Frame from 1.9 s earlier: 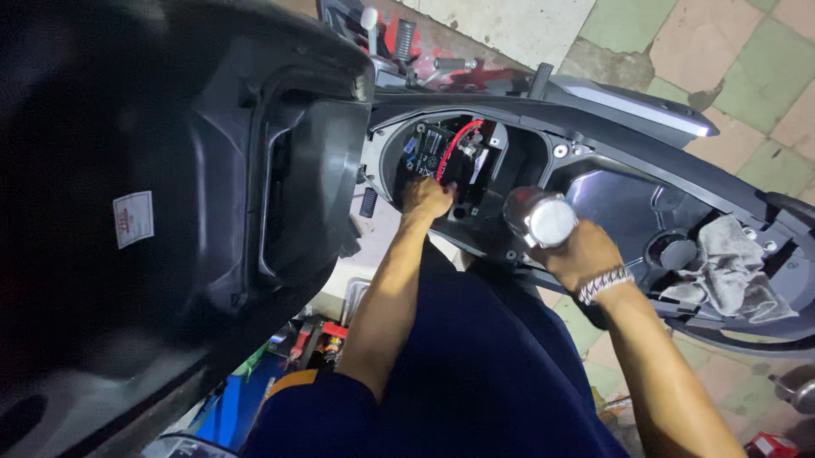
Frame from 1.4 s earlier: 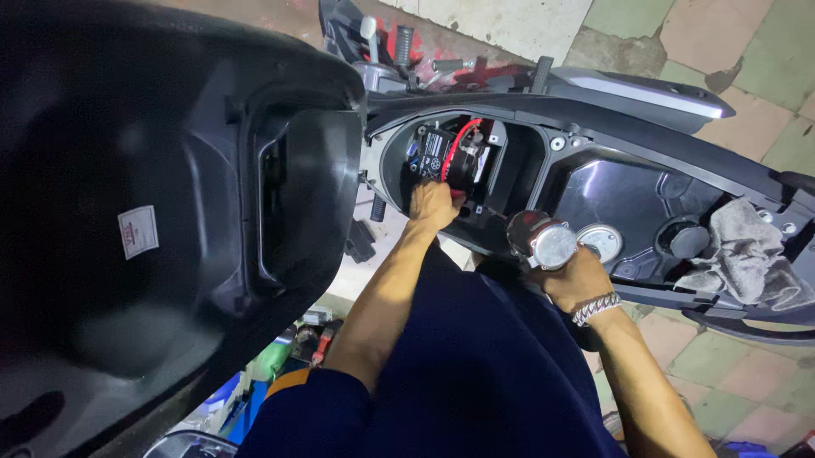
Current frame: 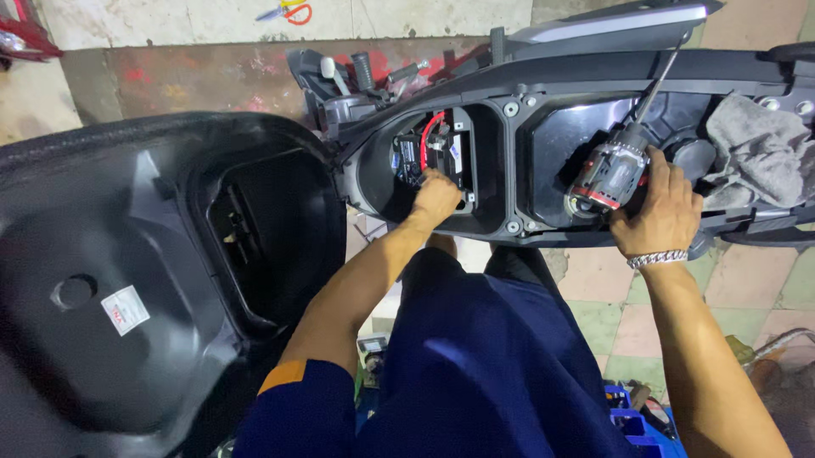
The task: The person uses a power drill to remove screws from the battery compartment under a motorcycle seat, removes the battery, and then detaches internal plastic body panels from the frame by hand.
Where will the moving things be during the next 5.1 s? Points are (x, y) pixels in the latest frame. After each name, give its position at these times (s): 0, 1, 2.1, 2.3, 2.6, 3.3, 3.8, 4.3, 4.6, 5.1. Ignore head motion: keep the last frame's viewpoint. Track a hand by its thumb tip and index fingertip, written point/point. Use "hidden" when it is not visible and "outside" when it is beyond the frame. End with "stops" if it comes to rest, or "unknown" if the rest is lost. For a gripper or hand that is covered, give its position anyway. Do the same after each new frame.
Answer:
grey and red cordless drill: (613, 176) (497, 271) (429, 255) (430, 254) (420, 246) (430, 238) (418, 241) (415, 240) (416, 246) (406, 254)
red battery cable: (424, 142) (426, 154) (429, 157) (430, 157) (428, 156) (432, 157) (430, 153) stops
right hand: (618, 211)/(654, 151) (508, 296)/(515, 256) (448, 265)/(456, 224) (451, 269)/(460, 223) (440, 262)/(451, 220) (448, 253)/(459, 234) (439, 257)/(450, 221) (439, 253)/(447, 215) (443, 260)/(450, 220) (439, 256)/(443, 228)

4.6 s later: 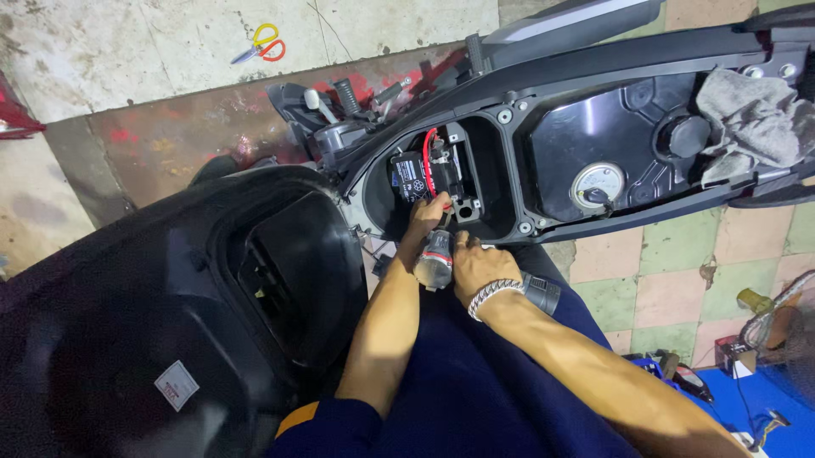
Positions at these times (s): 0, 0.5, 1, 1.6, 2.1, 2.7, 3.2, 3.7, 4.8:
grey and red cordless drill: (436, 261) (428, 270) (494, 280) (660, 147) stops
red battery cable: (427, 163) (428, 163) (427, 159) (426, 163) (429, 160) (430, 164) (429, 163) (425, 165) (412, 155)
left hand: (452, 205)/(446, 205) (448, 198)/(445, 206) (438, 191)/(438, 208) (431, 189)/(432, 218) (425, 193)/(429, 215) (440, 197)/(438, 192) (446, 205)/(437, 209) (400, 188)/(403, 196) (410, 172)/(403, 173)
right hand: (468, 272)/(467, 231) (462, 268)/(461, 239) (531, 303)/(525, 250) (687, 180)/(706, 123) (435, 212)/(436, 196) (446, 197)/(450, 196) (443, 204)/(444, 201) (435, 215)/(436, 209) (423, 200)/(452, 185)

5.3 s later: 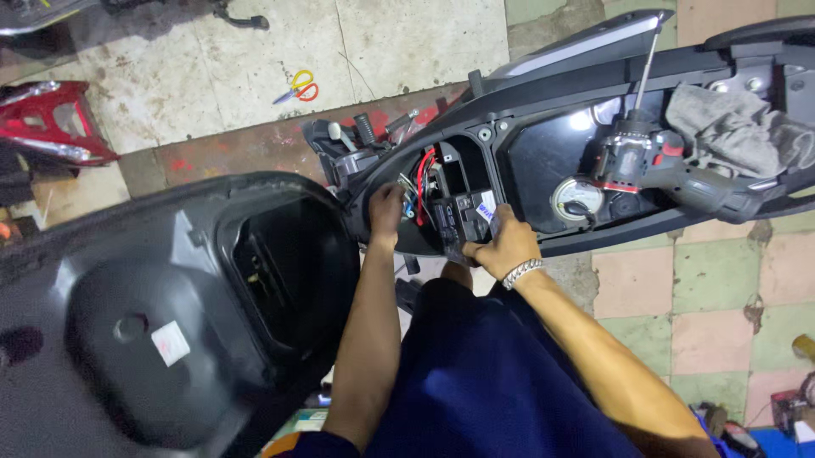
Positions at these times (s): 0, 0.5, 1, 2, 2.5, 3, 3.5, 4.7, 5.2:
grey and red cordless drill: (630, 156) (630, 156) (630, 156) (649, 158) (737, 354) (709, 350) (697, 349) (662, 315) (647, 304)
black motorcycle battery with white label: (465, 220) (567, 222) (540, 182) (563, 162) (563, 162) (563, 162) (563, 162) (567, 162) (574, 167)
left hand: (401, 190)/(406, 191) (487, 225)/(498, 213) (507, 167)/(520, 162) (496, 223)/(501, 226) (552, 251)/(549, 245) (553, 228)/(560, 233) (556, 225)/(558, 230) (524, 187)/(515, 171) (533, 191)/(527, 173)
right hand: (465, 248)/(496, 223) (573, 263)/(599, 206) (583, 201)/(547, 151) (666, 202)/(700, 143) (685, 356)/(691, 331) (690, 355)/(688, 337) (687, 354)/(685, 314) (648, 317)/(647, 288) (637, 306)/(637, 277)

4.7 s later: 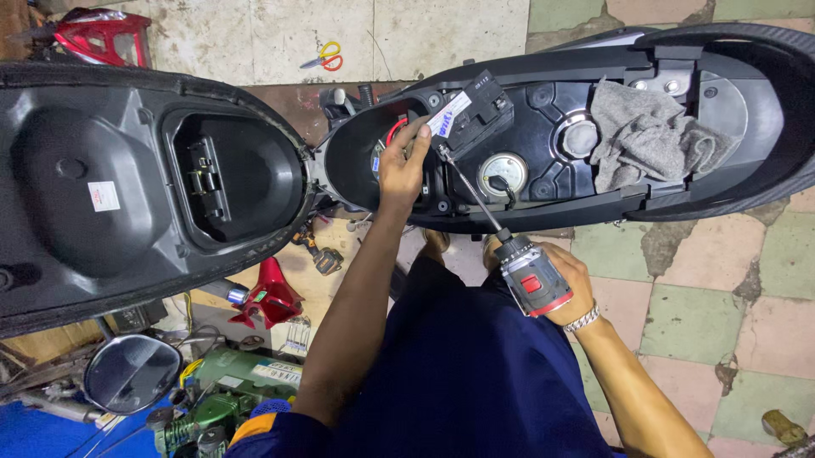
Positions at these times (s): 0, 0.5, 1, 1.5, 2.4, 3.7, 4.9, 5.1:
grey and red cordless drill: (531, 277) (527, 270) (549, 262) stops
left hand: (425, 130)/(428, 120) (426, 131)/(432, 120) (429, 133)/(431, 123) (427, 135)/(430, 124) (435, 147)/(429, 126) (438, 156)/(436, 122) stops
right hand: (521, 278)/(525, 252) (519, 270)/(524, 244) (522, 271)/(526, 255) (513, 272)/(502, 262) (500, 273)/(502, 260) (513, 263)/(511, 254) (512, 270)/(512, 257) (509, 270)/(510, 256)

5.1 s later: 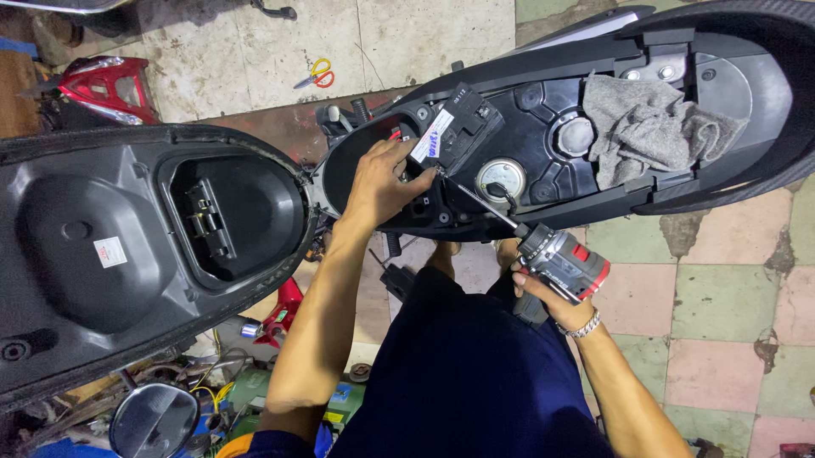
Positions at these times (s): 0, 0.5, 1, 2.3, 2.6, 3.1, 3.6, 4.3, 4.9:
grey and red cordless drill: (564, 263) (562, 269) (564, 269) (553, 274) (545, 278) (546, 278) (581, 276) (641, 294) (630, 248)
left hand: (433, 174)/(420, 143) (435, 173)/(423, 143) (432, 174)/(421, 142) (428, 177)/(420, 141) (429, 176)/(419, 138) (408, 152)/(417, 141) (420, 207)/(424, 202) (492, 213)/(503, 201) (509, 146)/(526, 138)
right hand: (518, 279)/(518, 265) (518, 280)/(521, 268) (518, 281)/(525, 266) (509, 285)/(512, 263) (504, 278)/(507, 252) (506, 281)/(512, 266) (537, 290)/(544, 276) (587, 315)/(585, 297) (573, 269)/(573, 255)

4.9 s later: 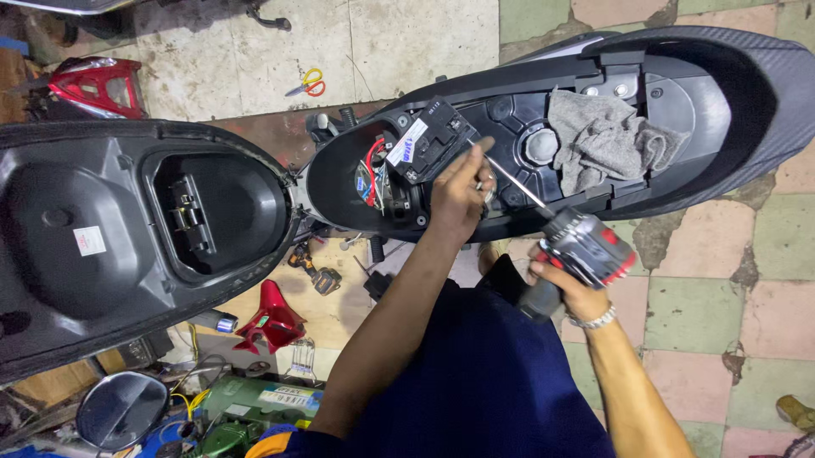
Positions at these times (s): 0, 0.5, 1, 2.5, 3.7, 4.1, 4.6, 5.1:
grey and red cordless drill: (587, 247) (579, 231) (579, 222) (585, 211) (581, 219) (576, 217) (576, 218) (601, 276)
black motorcycle battery with white label: (432, 140) (432, 140) (432, 140) (433, 138) (443, 138) (441, 137) (442, 134) (403, 208)
left hand: (477, 149)/(494, 143) (467, 135)/(483, 128) (423, 119)/(399, 92) (450, 126)/(433, 102) (454, 126)/(433, 101) (452, 126)/(431, 105) (455, 166)/(431, 98) (416, 237)/(378, 208)
right hand: (536, 266)/(537, 253) (527, 251)/(527, 240) (530, 244)/(529, 232) (536, 238)/(536, 225) (533, 238)/(536, 230) (532, 238)/(534, 225) (534, 240)/(532, 225) (566, 301)/(561, 280)

